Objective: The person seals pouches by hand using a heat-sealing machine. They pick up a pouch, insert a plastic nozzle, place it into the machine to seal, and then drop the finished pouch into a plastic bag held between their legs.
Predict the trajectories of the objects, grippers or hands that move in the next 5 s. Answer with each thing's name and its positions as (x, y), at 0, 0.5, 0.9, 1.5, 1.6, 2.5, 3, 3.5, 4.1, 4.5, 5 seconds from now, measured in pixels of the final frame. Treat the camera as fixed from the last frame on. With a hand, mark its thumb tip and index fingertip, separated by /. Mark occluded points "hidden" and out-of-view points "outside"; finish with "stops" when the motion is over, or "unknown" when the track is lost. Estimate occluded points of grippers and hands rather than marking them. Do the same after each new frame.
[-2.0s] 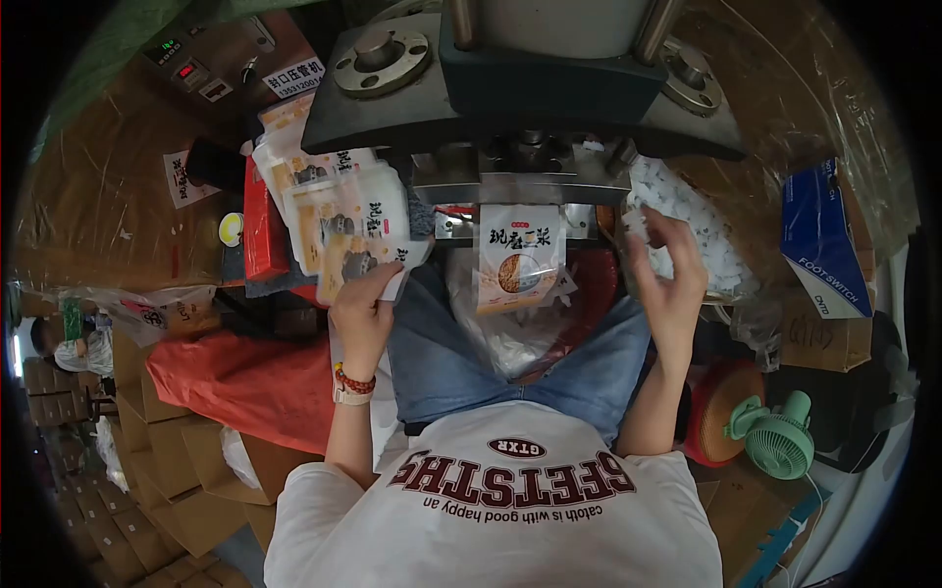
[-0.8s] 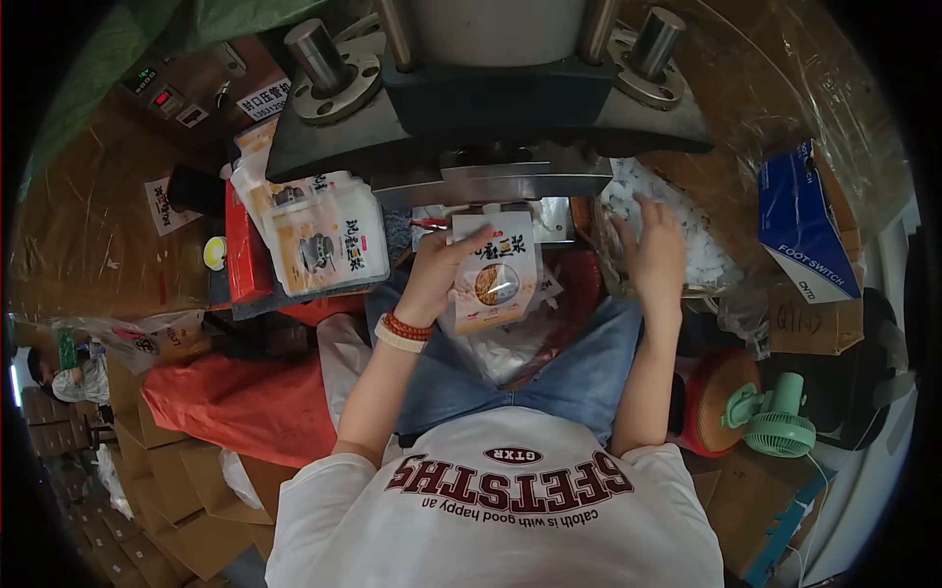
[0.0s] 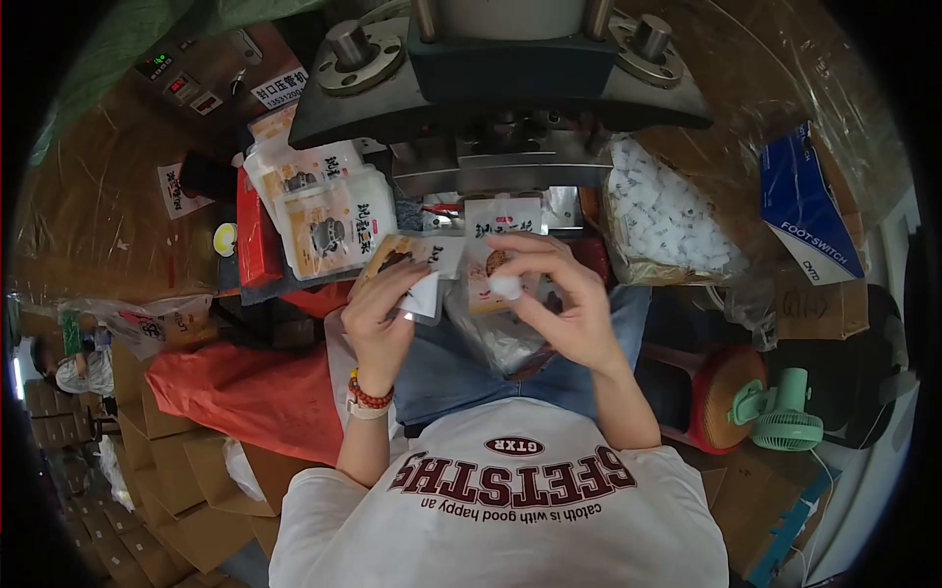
printed soy milk pouch: (406, 270) (499, 277) (503, 245) (504, 251) (504, 251) hidden hidden hidden hidden hidden hidden
printed soy milk pouch: (339, 229) (339, 229) (339, 229) (341, 252) (341, 250) (495, 312) (508, 254) (505, 252) hidden hidden hidden
printed soy milk pouch: hidden hidden hidden hidden hidden (339, 240) (339, 240) (363, 272) (502, 295) (504, 253) (502, 251)
printed soy milk pouch: hidden hidden hidden hidden hidden hidden hidden (337, 229) (337, 229) (337, 229) (367, 265)
white plastic nozzle: (505, 285) (500, 203) (501, 205) (503, 208) (503, 208) hidden hidden hidden hidden hidden hidden
white plastic nozzle: hidden hidden hidden (653, 202) (664, 210) (529, 313) hidden hidden hidden hidden hidden
white plastic nozzle: hidden hidden hidden hidden hidden hidden hidden (621, 201) (506, 228) hidden hidden
left hand: (403, 292)/(415, 263) (496, 246)/(503, 257) (474, 227)/(465, 216) (369, 261)/(375, 238) (371, 275)/(378, 254) (493, 321)/(508, 301) (495, 215)/(503, 222) (373, 295)/(378, 261) (495, 271)/(497, 283) (494, 222)/(500, 225) (376, 293)/(388, 263)
right hand: (510, 301)/(505, 273) (599, 226)/(619, 196) (623, 217)/(620, 198) (650, 209)/(654, 189) (661, 225)/(667, 203) (546, 333)/(532, 299) (626, 225)/(630, 203) (632, 214)/(636, 201) (562, 259)/(574, 211) (618, 214)/(620, 197) (599, 229)/(606, 194)

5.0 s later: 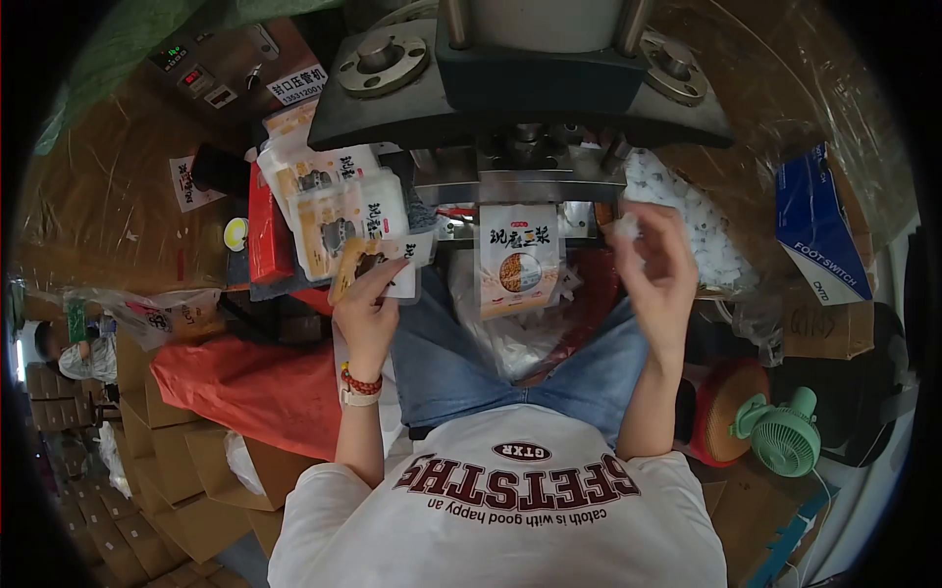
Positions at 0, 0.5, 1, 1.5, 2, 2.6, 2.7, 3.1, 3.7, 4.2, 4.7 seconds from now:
printed soy milk pouch: (380, 268) (525, 304) (516, 257) (518, 263) hidden hidden hidden hidden hidden hidden hidden
printed soy milk pouch: (349, 223) (349, 223) (349, 223) (399, 270) (519, 302) (520, 253) (520, 253) (520, 253) hidden hidden hidden
printed soy milk pouch: hidden hidden hidden (351, 232) (351, 232) (351, 232) (361, 247) (424, 289) (517, 259) stops
printed soy milk pouch: hidden hidden hidden hidden hidden hidden hidden (351, 229) (351, 229) (357, 238) (451, 296)
white plastic nozzle: (627, 226) (535, 253) hidden hidden hidden hidden hidden hidden hidden hidden hidden
white plastic nozzle: hidden hidden hidden (560, 264) (524, 231) (521, 219) (521, 217) (519, 209) hidden hidden hidden
white plastic nozzle: hidden hidden hidden hidden hidden (662, 211) (639, 235) (487, 289) hidden hidden (520, 246)
white plastic nozzle: hidden hidden hidden hidden hidden hidden hidden hidden hidden (658, 205) (496, 312)
left hand: (388, 295)/(401, 266) (509, 301)/(509, 306) (497, 231)/(494, 227) (399, 291)/(413, 260) (512, 274)/(516, 281) (445, 256)/(426, 225) (393, 282)/(391, 248) (427, 312)/(451, 281) (511, 225)/(518, 230) (378, 268)/(365, 240) (441, 321)/(463, 292)
right hand: (616, 242)/(624, 207) (552, 281)/(562, 242) (639, 226)/(646, 207) (556, 274)/(548, 246) (583, 255)/(592, 228) (658, 221)/(663, 204) (636, 234)/(650, 205) (495, 305)/(487, 279) (635, 218)/(642, 197) (650, 210)/(658, 188) (522, 335)/(504, 305)

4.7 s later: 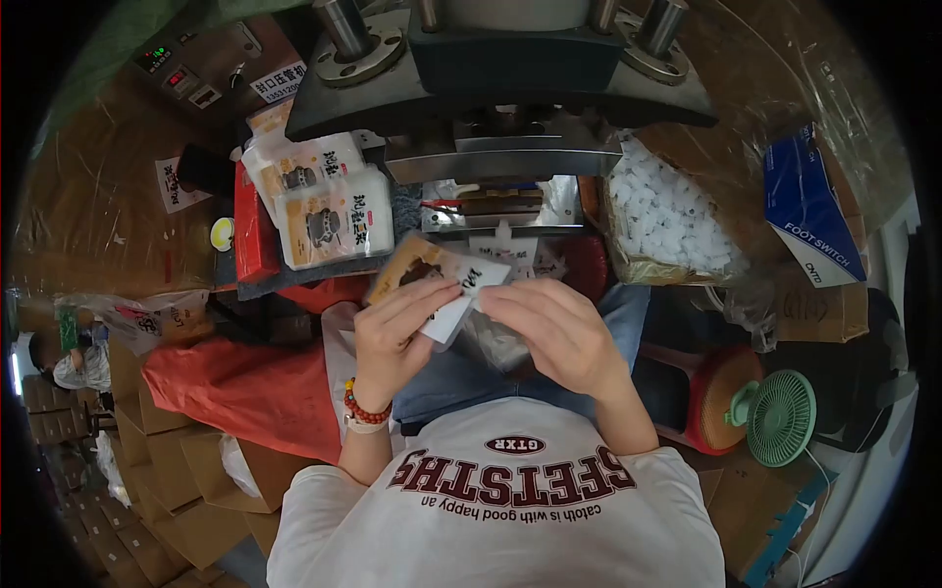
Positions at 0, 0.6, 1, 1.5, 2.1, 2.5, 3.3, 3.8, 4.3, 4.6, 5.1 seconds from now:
printed soy milk pouch: (434, 285) (504, 254) (504, 251) (504, 251) hidden hidden hidden hidden hidden hidden hidden
printed soy milk pouch: (336, 223) (336, 223) (342, 235) (453, 310) (503, 251) (504, 246) hidden hidden hidden hidden hidden
printed soy milk pouch: hidden hidden hidden (336, 223) (336, 223) (355, 250) (502, 265) (509, 255) stops
printed soy milk pouch: hidden hidden hidden hidden hidden hidden (337, 225) (336, 227) (395, 267) (434, 269) (493, 315)
white plastic nozzle: (480, 300) (490, 270) (496, 253) (504, 231) hidden hidden hidden hidden hidden hidden hidden
white plastic nozzle: hidden hidden (617, 223) (509, 306) hidden hidden hidden hidden hidden hidden hidden
white plastic nozzle: hidden hidden hidden hidden hidden (632, 197) (500, 194) (501, 197) (502, 200) hidden hidden
white plastic nozzle: hidden hidden hidden hidden hidden hidden hidden hidden hidden (655, 207) (532, 306)
left hand: (426, 313)/(448, 282) (493, 217)/(498, 223) (385, 272)/(366, 229) (447, 315)/(472, 288) (492, 214)/(498, 222) (372, 284)/(371, 245) (494, 231)/(501, 241) (362, 252)/(343, 216) (400, 284)/(410, 255) (426, 294)/(439, 265) (499, 317)/(506, 296)
right hand: (508, 323)/(488, 292) (620, 205)/(623, 192) (602, 228)/(613, 205) (506, 320)/(503, 286) (619, 217)/(619, 198) (631, 204)/(636, 178) (630, 208)/(642, 188) (632, 225)/(630, 201) (650, 239)/(652, 222) (647, 216)/(651, 200) (533, 337)/(524, 293)

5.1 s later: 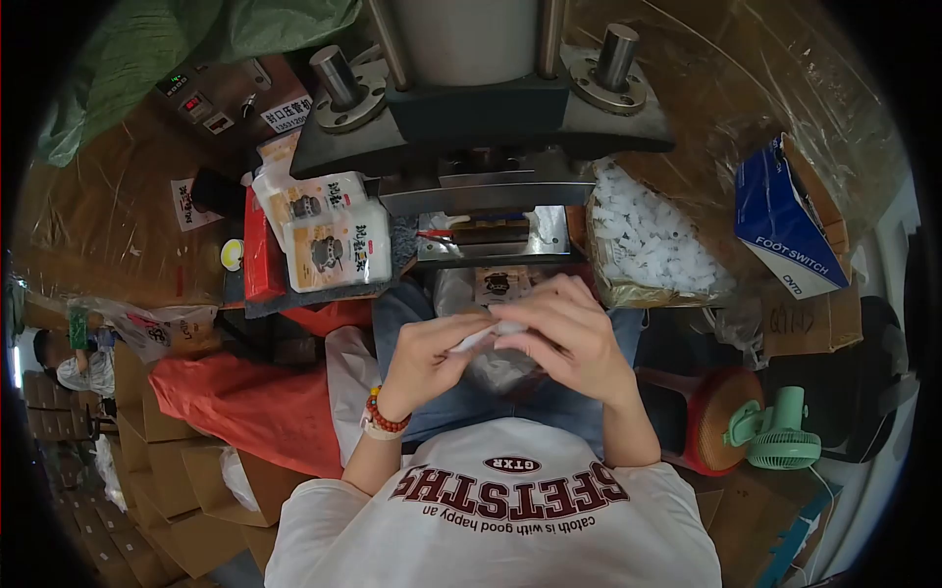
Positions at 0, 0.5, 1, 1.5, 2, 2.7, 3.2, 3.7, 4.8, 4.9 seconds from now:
printed soy milk pouch: (474, 335) (487, 275) (490, 278) (490, 278) hidden hidden hidden hidden hidden hidden
printed soy milk pouch: (336, 250) (336, 250) (337, 260) (337, 251) (394, 301) (497, 290) (480, 273) (478, 278) hidden hidden
printed soy milk pouch: hidden hidden hidden hidden (338, 241) (338, 241) (338, 241) (352, 274) (399, 284) (420, 307)
white plastic nozzle: hidden hidden (621, 230) (538, 291) (463, 313) (510, 256) hidden hidden hidden hidden
white plastic nozzle: hidden hidden hidden hidden hidden hidden hidden (575, 259) (482, 300) (475, 321)
left hand: (483, 339)/(489, 319) (487, 248)/(496, 249) (379, 306)/(361, 269) (367, 271)/(369, 250) (404, 321)/(417, 293) (481, 309)/(482, 303) (456, 246)/(457, 244) (374, 294)/(379, 271) (397, 319)/(413, 293) (415, 333)/(436, 307)
right hand: (510, 355)/(499, 315) (620, 243)/(620, 227) (619, 241)/(625, 225) (538, 305)/(535, 280) (477, 319)/(466, 294) (516, 279)/(527, 239) (607, 236)/(609, 223) (568, 275)/(579, 228) (485, 312)/(482, 283) (484, 327)/(475, 295)

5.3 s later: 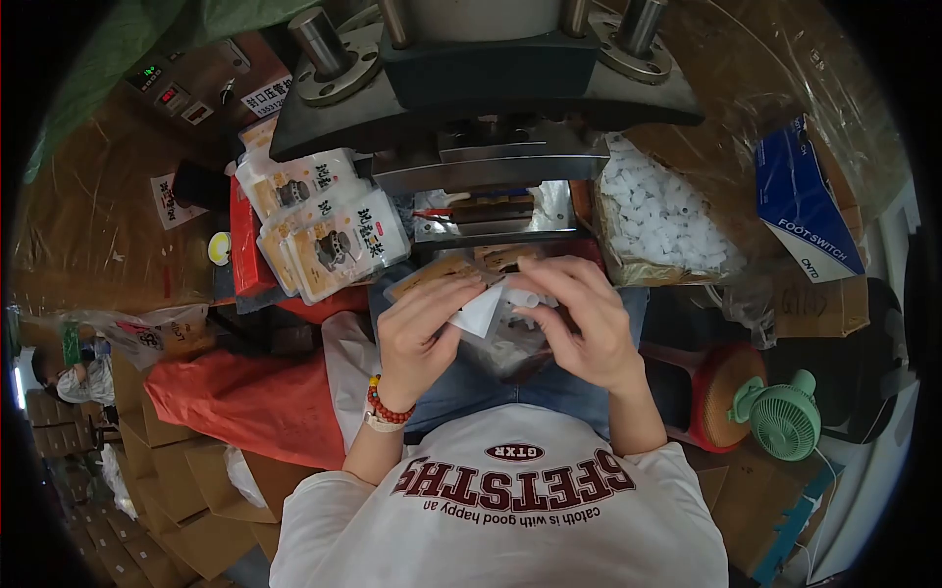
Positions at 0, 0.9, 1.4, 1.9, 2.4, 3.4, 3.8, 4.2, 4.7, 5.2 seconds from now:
printed soy milk pouch: (455, 293) (487, 242) (487, 242) hidden hidden hidden hidden hidden hidden hidden
printed soy milk pouch: (344, 244) (344, 244) (407, 288) (495, 279) (499, 259) hidden hidden hidden hidden hidden
printed soy milk pouch: hidden hidden (345, 253) (345, 253) (344, 250) (433, 312) (496, 259) (489, 251) (489, 251) hidden
printed soy milk pouch: hidden hidden hidden hidden hidden (338, 251) (338, 251) (339, 251) (405, 303) (495, 265)
white plastic nozzle: hidden (630, 200) (470, 290) (490, 205) hidden hidden hidden hidden hidden hidden
white plastic nozzle: hidden hidden hidden hidden (636, 200) (495, 310) (493, 276) (491, 242) (489, 203) hidden
white plastic nozzle: hidden hidden hidden hidden hidden hidden hidden (615, 188) (462, 315) (489, 200)
left hand: (455, 311)/(477, 286) (441, 238)/(428, 226) (403, 320)/(420, 289) (483, 247)/(492, 256) (402, 276)/(383, 243) (438, 321)/(459, 296) (484, 228)/(492, 237) (393, 265)/(361, 236) (412, 324)/(433, 292) (486, 234)/(492, 241)
right hand: (528, 309)/(526, 257) (631, 210)/(631, 197) (485, 304)/(488, 277) (619, 211)/(630, 187) (633, 203)/(639, 189) (505, 327)/(496, 290) (618, 205)/(623, 184) (616, 202)/(623, 184) (480, 312)/(474, 287) (623, 205)/(634, 185)

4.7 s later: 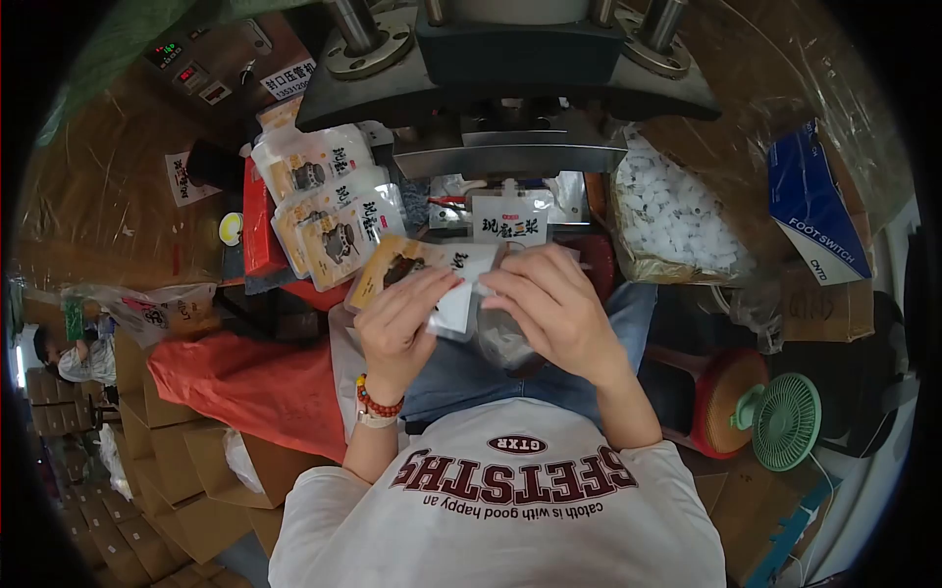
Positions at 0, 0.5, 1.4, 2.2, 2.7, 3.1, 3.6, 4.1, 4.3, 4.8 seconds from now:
printed soy milk pouch: (422, 281) (511, 252) (512, 221) hidden hidden hidden hidden hidden hidden hidden
printed soy milk pouch: (349, 237) (349, 237) (422, 274) (511, 239) (512, 247) hidden hidden hidden hidden hidden
printed soy milk pouch: hidden hidden (333, 222) (333, 222) (386, 267) (486, 296) (523, 288) (511, 241) stops
printed soy milk pouch: hidden hidden hidden hidden (340, 220) (340, 220) (340, 220) (340, 220) (344, 229) (446, 280)
white plastic nozzle: (486, 287) (509, 185) (509, 190) hidden hidden hidden hidden hidden hidden hidden
white plastic nozzle: hidden hidden hidden hidden (542, 261) (519, 291) (531, 227) (524, 221) (520, 218) (510, 209)
white plastic nozzle: hidden hidden hidden hidden hidden hidden hidden hidden (646, 205) (491, 294)
left hand: (425, 307)/(449, 275) (502, 222)/(507, 230) (430, 302)/(449, 275) (481, 213)/(469, 207) (391, 293)/(398, 268) (451, 310)/(470, 287) (505, 278)/(506, 272) (450, 209)/(422, 189) (400, 270)/(376, 227) (460, 314)/(473, 288)
right hand: (495, 296)/(491, 269) (638, 200)/(650, 181) (501, 305)/(491, 279) (632, 220)/(634, 211) (547, 271)/(551, 252) (521, 324)/(514, 294) (558, 252)/(574, 210) (640, 218)/(639, 197) (643, 210)/(642, 189) (513, 321)/(494, 297)

